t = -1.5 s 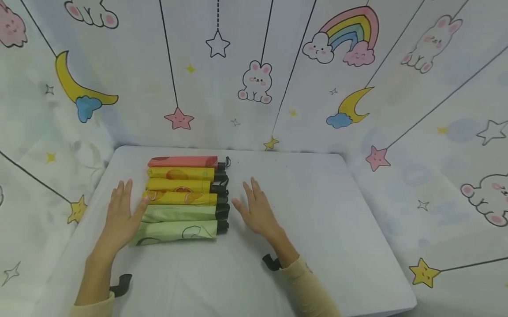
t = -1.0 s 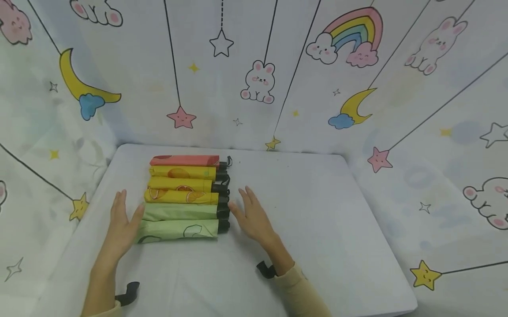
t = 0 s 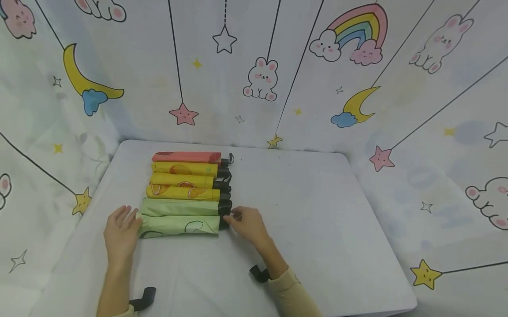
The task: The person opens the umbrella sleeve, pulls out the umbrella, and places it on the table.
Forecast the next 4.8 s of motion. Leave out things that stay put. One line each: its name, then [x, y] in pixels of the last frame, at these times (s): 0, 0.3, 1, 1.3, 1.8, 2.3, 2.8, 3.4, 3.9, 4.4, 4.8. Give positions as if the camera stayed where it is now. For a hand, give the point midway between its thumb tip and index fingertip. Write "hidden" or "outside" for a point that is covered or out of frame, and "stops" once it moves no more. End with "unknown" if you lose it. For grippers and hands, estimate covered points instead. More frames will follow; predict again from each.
green and black folded umbrella: [224, 223] [224, 223] [223, 223] [223, 226] [221, 227] [221, 226] [223, 225] [227, 224] [231, 227] [236, 227] [238, 227]
right hand: [229, 216] [227, 221] [225, 223] [221, 225] [220, 226] [226, 224] [233, 223] [241, 223] [250, 225] [257, 226] [262, 225]

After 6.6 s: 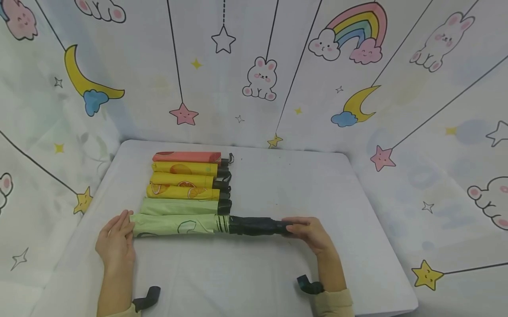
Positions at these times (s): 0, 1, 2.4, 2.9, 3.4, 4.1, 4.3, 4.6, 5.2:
green and black folded umbrella: [252, 225] [260, 229] [263, 233] [257, 237] stops
left hand: [126, 218] [128, 219] [129, 220] [122, 211] [125, 206] [130, 202] [131, 201] [135, 200] [137, 199]
right hand: [287, 227] [298, 230] [298, 223] [292, 215] [278, 206] [259, 203] [254, 201] [245, 201] [232, 205]

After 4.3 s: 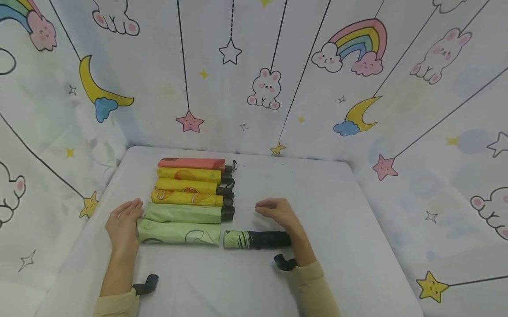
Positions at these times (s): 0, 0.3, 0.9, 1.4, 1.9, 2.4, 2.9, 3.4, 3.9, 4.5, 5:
right hand: [257, 207] [249, 206] [235, 211] [231, 214] [231, 216] [231, 212] [226, 209] [228, 207] [234, 206] [236, 206] [240, 206]

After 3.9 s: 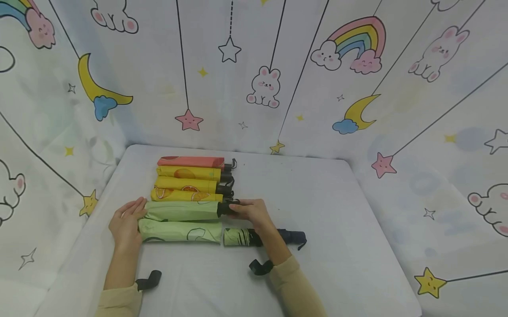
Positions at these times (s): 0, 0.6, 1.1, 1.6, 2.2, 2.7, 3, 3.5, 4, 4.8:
green and black folded umbrella: [225, 208] [225, 207] [227, 207] [231, 208] [234, 208] [237, 208] [238, 208] [241, 209] [244, 209] [248, 209]
right hand: [234, 204] [236, 204] [240, 204] [247, 204] [252, 205] [257, 206] [259, 206] [263, 206] [268, 207] [276, 207]

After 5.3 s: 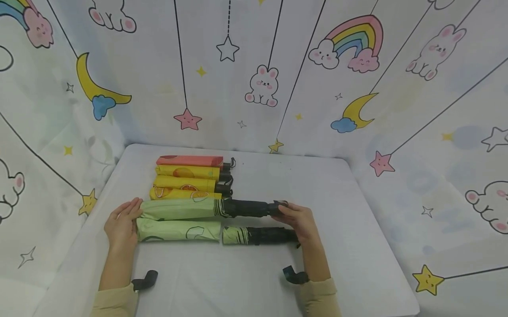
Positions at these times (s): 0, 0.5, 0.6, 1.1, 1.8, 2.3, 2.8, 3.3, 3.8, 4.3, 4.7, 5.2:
green and black folded umbrella: [250, 208] [253, 209] [254, 210] [256, 212] [258, 215] [260, 215] [261, 218] [260, 217] [256, 218] stops
left hand: [136, 204] [136, 204] [135, 204] [135, 205] [135, 204] [135, 204] [135, 205] [138, 204] [133, 199] [133, 191] [134, 184] [145, 182]
right hand: [280, 207] [286, 209] [287, 210] [291, 213] [296, 215] [297, 216] [296, 217] [297, 215] [291, 205] [276, 194] [266, 189] [256, 186]

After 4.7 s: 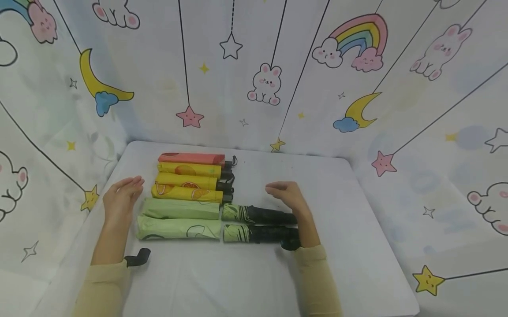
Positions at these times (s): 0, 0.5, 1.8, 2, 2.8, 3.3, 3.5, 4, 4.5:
left hand: [136, 181] [147, 179] [150, 178] [150, 180] stops
right hand: [268, 188] [257, 185] [232, 195] [231, 197] [228, 196] stops

